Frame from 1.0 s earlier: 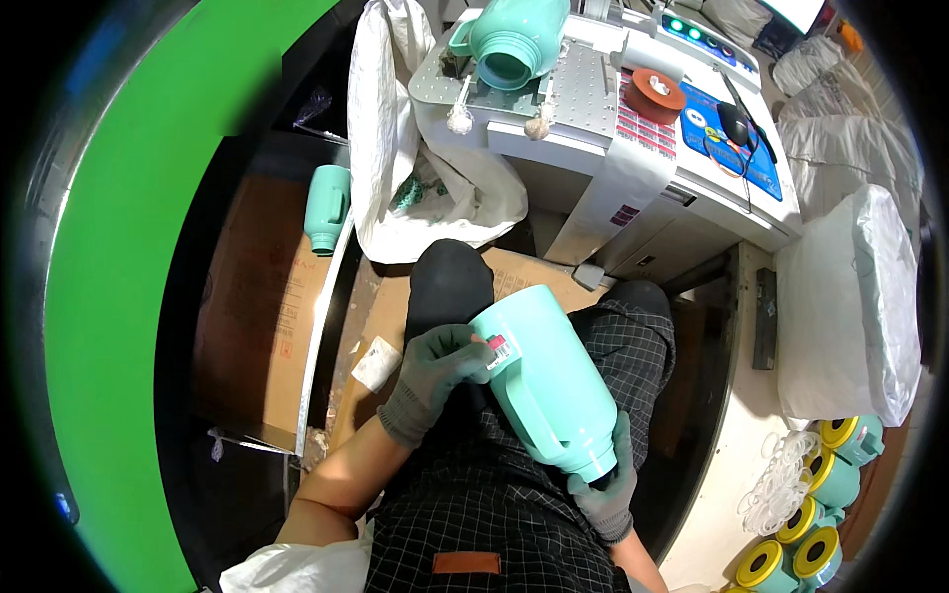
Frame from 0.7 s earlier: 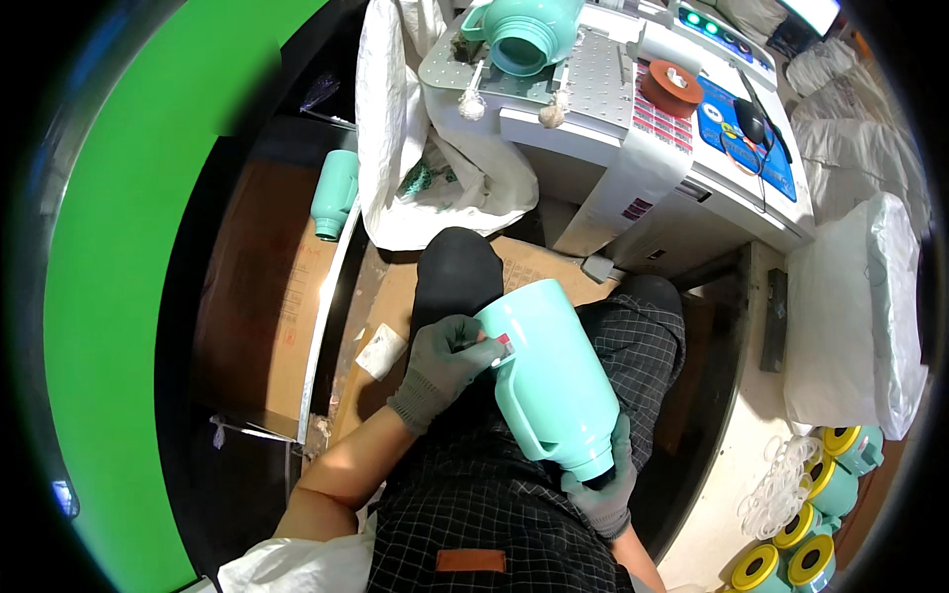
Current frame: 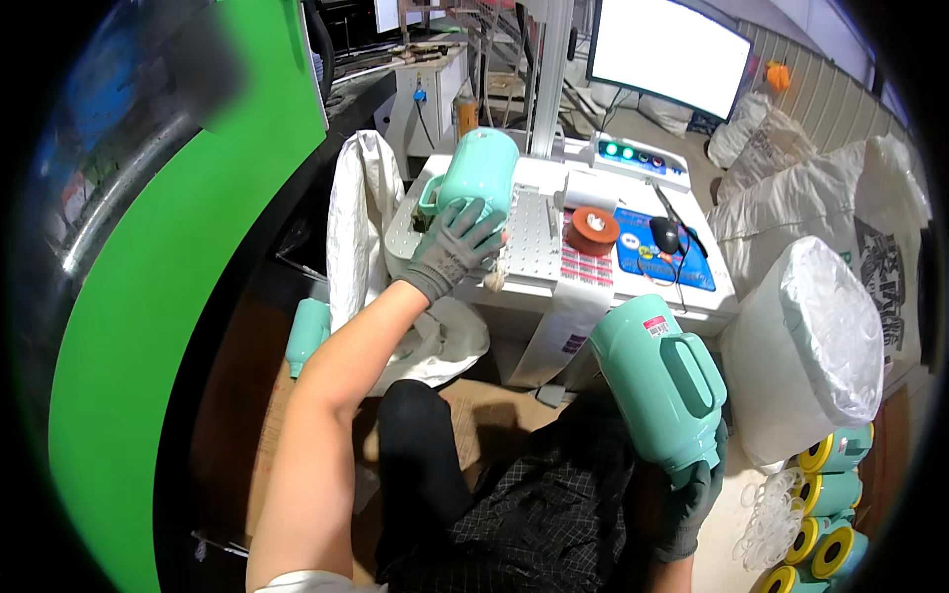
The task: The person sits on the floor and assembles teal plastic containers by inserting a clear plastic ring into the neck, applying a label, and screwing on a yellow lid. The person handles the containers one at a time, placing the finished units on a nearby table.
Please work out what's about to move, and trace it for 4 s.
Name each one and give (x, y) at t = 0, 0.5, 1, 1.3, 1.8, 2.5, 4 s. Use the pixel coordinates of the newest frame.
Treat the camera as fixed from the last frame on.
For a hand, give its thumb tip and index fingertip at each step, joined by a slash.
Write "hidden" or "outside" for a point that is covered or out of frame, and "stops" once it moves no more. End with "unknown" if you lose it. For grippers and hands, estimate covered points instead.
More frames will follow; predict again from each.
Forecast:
teal plastic container with handle: (660, 385) (543, 225) (499, 188) (488, 186) stops
teal plastic container with handle: (477, 181) (440, 473) (456, 492) (491, 500) (527, 504) (520, 461) hidden
left hand: (475, 247)/(507, 230) (438, 480)/(419, 435) (464, 491)/(451, 446) (446, 485)/(448, 436) (477, 451)/(487, 404) (429, 389)/(447, 383) (595, 535)/(617, 488)
right hand: (708, 460)/(719, 416) (550, 297)/(590, 242) (475, 241)/(473, 193) (474, 306)/(495, 249) (735, 571)/(760, 567) (740, 554)/(750, 544) unknown

